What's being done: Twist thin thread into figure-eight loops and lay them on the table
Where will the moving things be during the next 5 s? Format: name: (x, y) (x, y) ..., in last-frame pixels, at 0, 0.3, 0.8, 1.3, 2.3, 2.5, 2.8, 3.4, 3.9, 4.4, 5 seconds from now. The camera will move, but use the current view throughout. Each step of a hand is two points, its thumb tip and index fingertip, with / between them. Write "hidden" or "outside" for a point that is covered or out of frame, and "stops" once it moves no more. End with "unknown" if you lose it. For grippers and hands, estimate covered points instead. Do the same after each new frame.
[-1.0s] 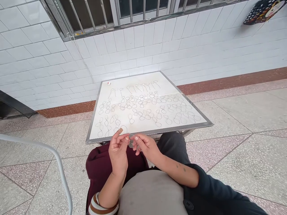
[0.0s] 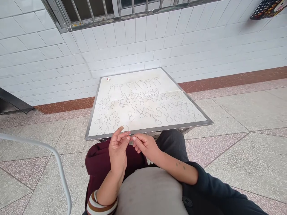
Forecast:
thin wire-like thread loop: (130, 137) (130, 138) (130, 141) (130, 145) (128, 138) (127, 138) (126, 139) (126, 137) (126, 136) (127, 138) (127, 140)
left hand: (129, 136)/(122, 128) (129, 137)/(123, 128) (129, 137)/(125, 128) (133, 142)/(129, 133) (126, 139)/(122, 130) (125, 139)/(121, 129) (123, 138)/(120, 129) (123, 136)/(120, 130) (127, 138)/(120, 130) (125, 137)/(120, 130) (121, 136)/(114, 129)
right hand: (133, 139)/(132, 145) (132, 140)/(133, 147) (134, 138)/(133, 141) (132, 136)/(129, 138) (133, 136)/(130, 138) (134, 136)/(129, 139) (135, 134)/(127, 137) (132, 135)/(127, 135) (133, 135)/(128, 135) (132, 136)/(128, 137) (133, 133)/(133, 133)

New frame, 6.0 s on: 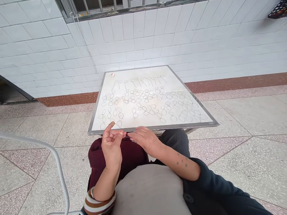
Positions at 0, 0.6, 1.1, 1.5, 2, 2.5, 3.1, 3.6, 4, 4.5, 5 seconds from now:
thin wire-like thread loop: (126, 136) (129, 136) (127, 136) (130, 136) (129, 137) (130, 136) (131, 136) (131, 135) (128, 134) (112, 132) (129, 134)
left hand: (123, 132)/(114, 123) (124, 132)/(116, 125) (123, 132)/(116, 124) (128, 133)/(119, 125) (128, 134)/(122, 126) (129, 133)/(127, 133) (130, 134)/(121, 124) (130, 134)/(120, 123) (126, 132)/(117, 124) (112, 131)/(107, 126) (128, 133)/(115, 119)
right hand: (133, 139)/(127, 137) (140, 139)/(132, 138) (142, 142)/(130, 138) (132, 140)/(133, 138) (134, 139)/(132, 139) (136, 137)/(132, 138) (136, 135)/(134, 139) (135, 136)/(133, 139) (135, 135)/(133, 138) (148, 128)/(144, 129) (135, 135)/(130, 136)

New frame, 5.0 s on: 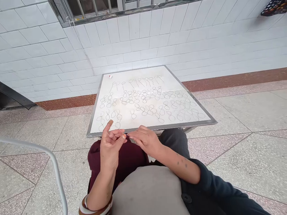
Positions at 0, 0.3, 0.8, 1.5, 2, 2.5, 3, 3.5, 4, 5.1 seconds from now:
thin wire-like thread loop: (126, 136) (129, 136) (126, 137) (121, 140) (121, 139) (125, 138) (132, 148) (142, 140) (145, 139) (145, 138)
left hand: (125, 135)/(112, 121) (127, 134)/(120, 125) (124, 135)/(117, 124) (115, 136)/(108, 121) (118, 136)/(110, 123) (123, 136)/(111, 123) (135, 144)/(124, 126) (146, 149)/(137, 130) (146, 149)/(137, 132) (145, 134)/(136, 123)
right hand: (132, 137)/(128, 137) (133, 138)/(127, 138) (136, 138)/(128, 138) (126, 142)/(124, 141) (125, 139)/(123, 145) (128, 141)/(126, 143) (135, 137)/(132, 137) (146, 143)/(142, 143) (148, 138)/(146, 139) (147, 135)/(146, 138)

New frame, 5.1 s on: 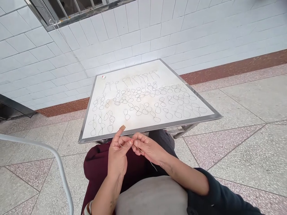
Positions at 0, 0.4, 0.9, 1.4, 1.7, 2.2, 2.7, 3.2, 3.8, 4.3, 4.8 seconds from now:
thin wire-like thread loop: (134, 144) (132, 146) (137, 145) (128, 148) (122, 147) (119, 145) (120, 148) (129, 153) (133, 156) (134, 156) (129, 152)
left hand: (132, 139)/(124, 126) (128, 139)/(119, 128) (133, 142)/(124, 130) (121, 139)/(107, 128) (107, 138)/(91, 129) (114, 138)/(100, 129) (116, 141)/(99, 131) (129, 147)/(114, 133) (133, 150)/(119, 133) (133, 149)/(122, 134) (128, 146)/(115, 132)
right hand: (135, 141)/(136, 143) (134, 146)/(133, 149) (137, 145)/(135, 150) (135, 151)/(134, 156) (139, 151)/(140, 156) (128, 149)/(124, 149) (131, 151)/(128, 154) (130, 141)/(127, 138) (132, 139)/(131, 139) (132, 138)/(132, 141) (133, 137)/(129, 134)

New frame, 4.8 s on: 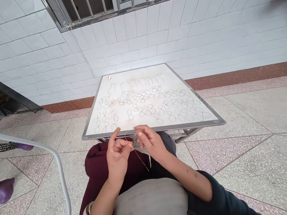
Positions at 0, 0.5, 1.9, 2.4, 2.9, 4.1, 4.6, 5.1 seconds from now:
thin wire-like thread loop: (134, 148) (129, 138) (168, 77) stops
left hand: (132, 143)/(119, 129) (124, 132)/(114, 123) unknown
right hand: (138, 134)/(134, 132) (136, 143)/(134, 145) (168, 79)/(170, 78) (168, 77)/(168, 78) (162, 92)/(160, 93) (116, 163)/(114, 166) (113, 213)/(105, 211) (116, 201)/(118, 199)

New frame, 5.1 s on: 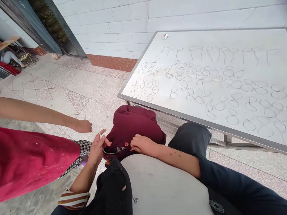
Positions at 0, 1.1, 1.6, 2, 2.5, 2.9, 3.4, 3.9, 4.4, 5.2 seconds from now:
thin wire-like thread loop: (174, 93) (174, 93) (174, 93) (174, 93) (174, 93) (174, 93) (174, 93) (169, 82) (167, 97) (179, 106)
right hand: (131, 148)/(132, 148) (138, 129)/(136, 130) (153, 126)/(154, 119) unknown

